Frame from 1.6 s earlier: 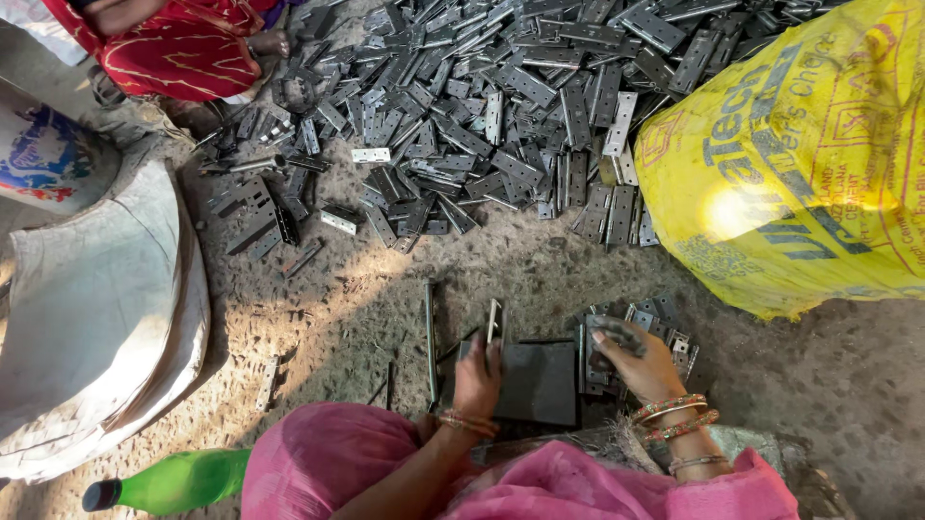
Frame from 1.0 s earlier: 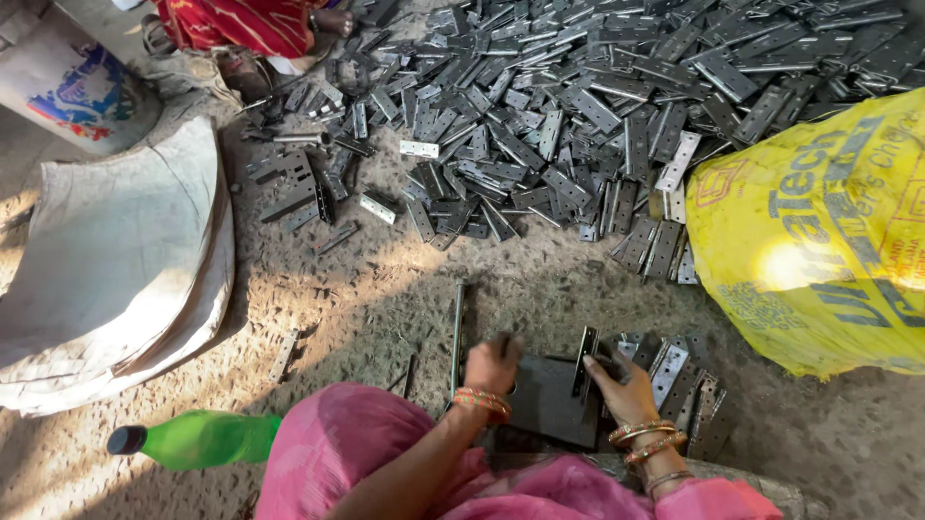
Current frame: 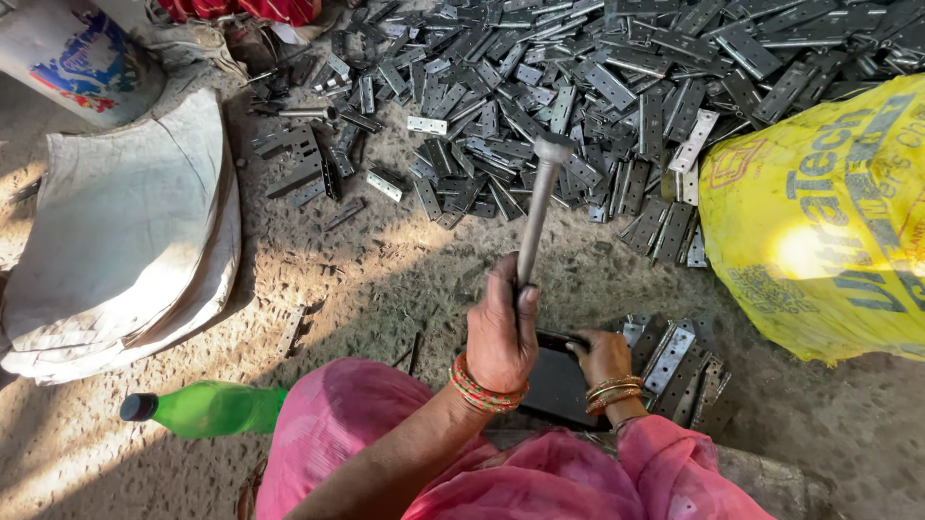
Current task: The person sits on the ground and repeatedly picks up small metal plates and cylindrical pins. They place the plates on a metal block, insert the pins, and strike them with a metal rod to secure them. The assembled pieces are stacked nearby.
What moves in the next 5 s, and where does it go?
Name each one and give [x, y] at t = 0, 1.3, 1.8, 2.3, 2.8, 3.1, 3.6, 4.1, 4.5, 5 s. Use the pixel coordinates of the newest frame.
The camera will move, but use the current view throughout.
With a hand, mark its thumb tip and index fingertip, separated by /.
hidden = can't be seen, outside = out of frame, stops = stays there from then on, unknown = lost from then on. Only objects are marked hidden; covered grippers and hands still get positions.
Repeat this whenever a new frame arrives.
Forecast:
metal striking rod: [535, 224] [509, 304] [543, 358] [533, 310] [532, 341] [548, 363] [441, 311] [428, 306] stops
steel hinge: [561, 342] [547, 354] [565, 371] [565, 362] [572, 359] [572, 362] [639, 367] [668, 375] hidden hidden
left hand: [523, 300]/[515, 274] [502, 347]/[500, 338] [538, 384]/[526, 389] [513, 354]/[502, 357] [513, 381]/[507, 375] [530, 381]/[520, 370] [449, 326]/[452, 322] [497, 316]/[488, 298] [577, 262]/[576, 233] [575, 180]/[589, 149]
right hand: [567, 346]/[571, 329] [566, 363]/[570, 349] [559, 380]/[570, 365] [553, 385]/[583, 356] [565, 358]/[581, 339] [561, 357]/[569, 338] [635, 361]/[655, 349] [737, 382]/[765, 366] [692, 355]/[699, 340] [683, 359]/[694, 341]

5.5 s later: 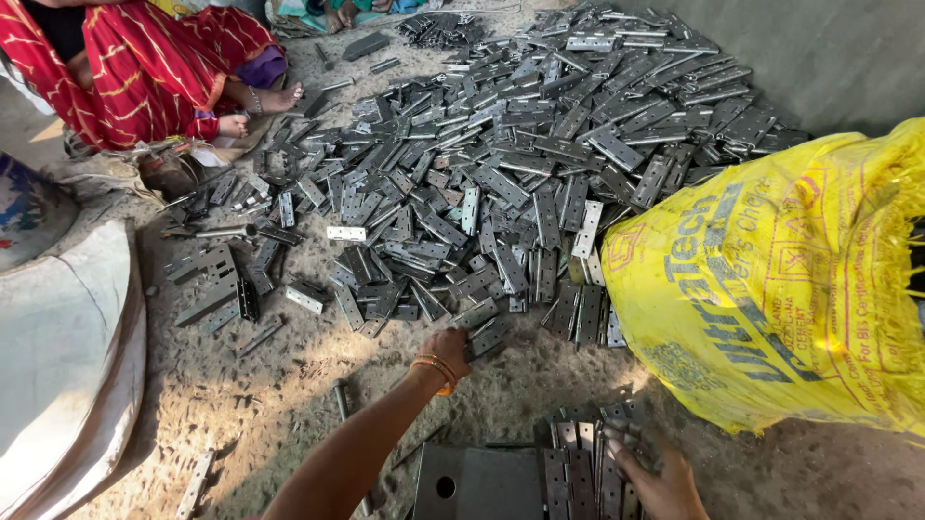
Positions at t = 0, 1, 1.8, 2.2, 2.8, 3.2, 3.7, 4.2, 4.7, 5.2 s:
steel hinge: [462, 347] hidden [573, 453] [590, 447] stops
steel hinge: [488, 338] [487, 338] [487, 338] [487, 338] [488, 351] [473, 379] [476, 485] [502, 479] [514, 462] [548, 458]
left hand: [463, 366]/[461, 341] [509, 441]/[503, 429] [540, 453]/[535, 434] [475, 371]/[473, 350] [467, 360]/[471, 342] [468, 373]/[461, 361] [484, 484]/[506, 451] [480, 444]/[477, 422] [510, 463]/[510, 430] [523, 443]/[527, 426]
right hand: [617, 445]/[614, 424] [551, 410]/[560, 396] [598, 460]/[607, 433] [627, 445]/[649, 416] [610, 430]/[628, 402] [638, 437]/[647, 414] [686, 441]/[691, 415] [537, 512]/[549, 450] [522, 515]/[524, 480] [572, 477]/[569, 466]

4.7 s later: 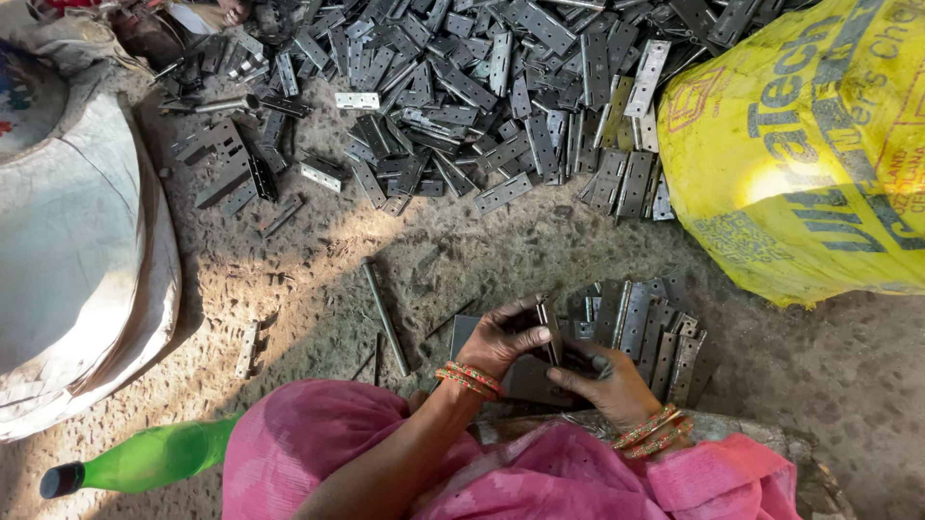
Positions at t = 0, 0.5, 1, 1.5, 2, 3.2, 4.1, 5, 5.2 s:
steel hinge: [549, 331] [581, 328] [605, 309] [605, 309] [605, 309] hidden hidden hidden hidden
steel hinge: [503, 192] [503, 192] [503, 192] [515, 209] [502, 276] [638, 310] [624, 322] [683, 336] [656, 321]
left hand: [546, 332]/[544, 302] [556, 315]/[560, 299] [534, 238]/[530, 207] [505, 233]/[498, 209] [486, 275]/[483, 263] [606, 331]/[611, 319] [589, 350]/[601, 305] [643, 342]/[660, 328] [630, 332]/[629, 307]
right hand: [555, 377]/[556, 347] [604, 345]/[599, 336] [657, 328]/[668, 303] [648, 328]/[652, 301] [624, 326]/[626, 304] [635, 318]/[642, 292] [628, 332]/[639, 304] [702, 344]/[690, 306] [673, 319]/[693, 294]

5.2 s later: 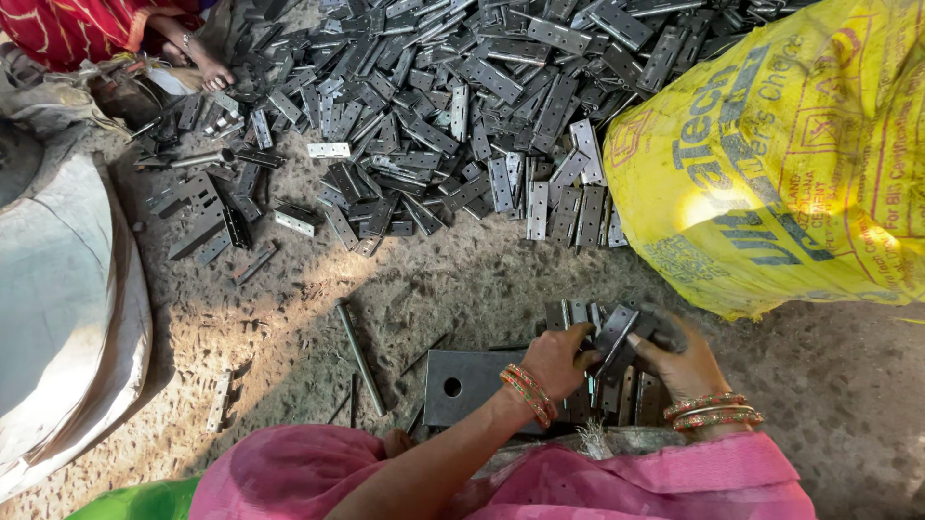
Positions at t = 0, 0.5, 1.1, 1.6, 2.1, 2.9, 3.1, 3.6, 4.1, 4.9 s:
steel hinge: [538, 211] [538, 211] [508, 273] [505, 362] [651, 326] [632, 329] [632, 331] [622, 323] [611, 340] [618, 346]
left hand: [594, 355]/[592, 330] [540, 233]/[528, 208] [497, 275]/[504, 273] [500, 378]/[484, 364] [623, 348]/[621, 316] [595, 358]/[604, 307] [605, 358]/[607, 328] [578, 356]/[593, 323] [598, 364]/[602, 348] [563, 211]/[550, 204]
right hand: [633, 340]/[650, 314] [665, 325]/[659, 304] [651, 325]/[642, 307] [612, 338]/[605, 323] [647, 309]/[645, 290] [647, 328]/[657, 312] [632, 327]/[633, 317] [618, 332]/[621, 296] [625, 339]/[628, 313] [645, 327]/[648, 307]

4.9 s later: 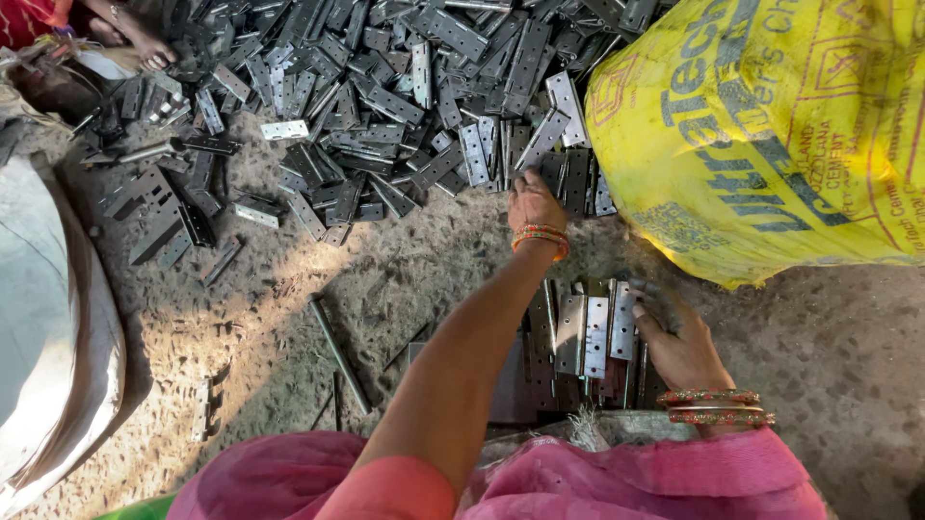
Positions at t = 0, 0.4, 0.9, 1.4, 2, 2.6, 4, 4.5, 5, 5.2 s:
steel hinge: hidden [531, 220] [448, 305] [555, 339] [559, 345] [556, 324] [558, 325] [558, 325] hidden hidden
steel hinge: [541, 140] [536, 178] [525, 211] [525, 211] [525, 211] [525, 211] [390, 272] [473, 343] [593, 333] [577, 337]
left hand: [545, 179]/[530, 172] [506, 254]/[512, 241] [447, 344]/[430, 311] [535, 380]/[521, 355] [524, 338]/[534, 335] [548, 316]/[545, 304] [401, 301]/[400, 293] [477, 362]/[459, 351] [573, 357]/[571, 339] [553, 349]/[552, 336]
right hand: [637, 307]/[639, 283] [641, 301]/[640, 276] [647, 298]/[668, 275] [549, 335]/[567, 312] [570, 353]/[572, 299] [641, 326]/[653, 288] [678, 304]/[674, 283] [583, 337]/[581, 310] [594, 323]/[603, 293] [583, 332]/[592, 299]

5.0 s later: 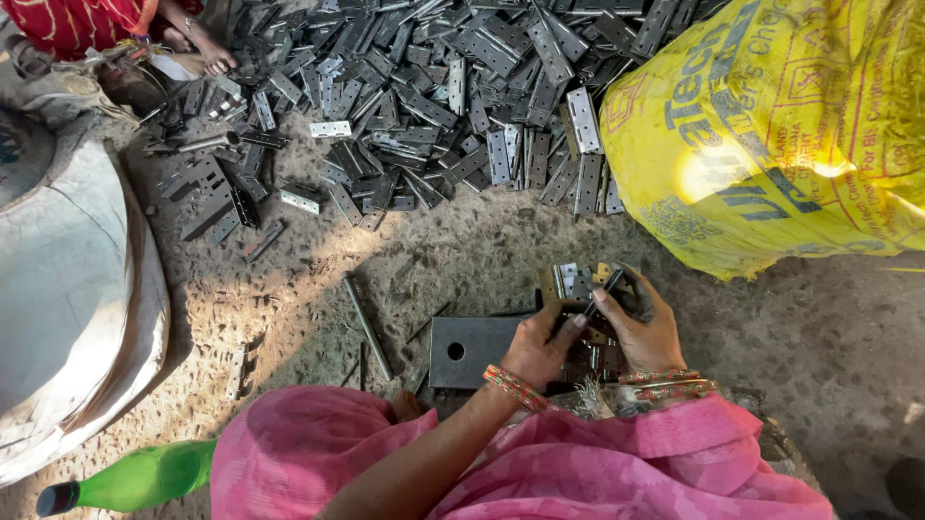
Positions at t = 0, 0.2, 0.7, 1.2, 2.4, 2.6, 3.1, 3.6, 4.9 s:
steel hinge: [600, 296] [586, 301] [530, 318] [517, 283] [517, 284] [517, 284] [517, 284] [517, 284] hidden
steel hinge: hidden hidden hidden hidden [485, 258] [443, 238] [497, 298] [584, 296] [518, 270]
left hand: [582, 318]/[581, 306] [564, 314]/[564, 305] [506, 310]/[508, 310] [505, 294]/[511, 281] [486, 256]/[484, 264] [450, 258]/[442, 247] [496, 327]/[487, 317] [560, 316]/[565, 312] [517, 260]/[516, 248]
right hand: [601, 293]/[610, 271] [591, 300]/[600, 275] [574, 317]/[581, 283] [609, 304]/[612, 279] [616, 292]/[618, 272] [616, 291]/[617, 270] [576, 302]/[577, 281] [580, 298]/[589, 274] [640, 294]/[644, 265]

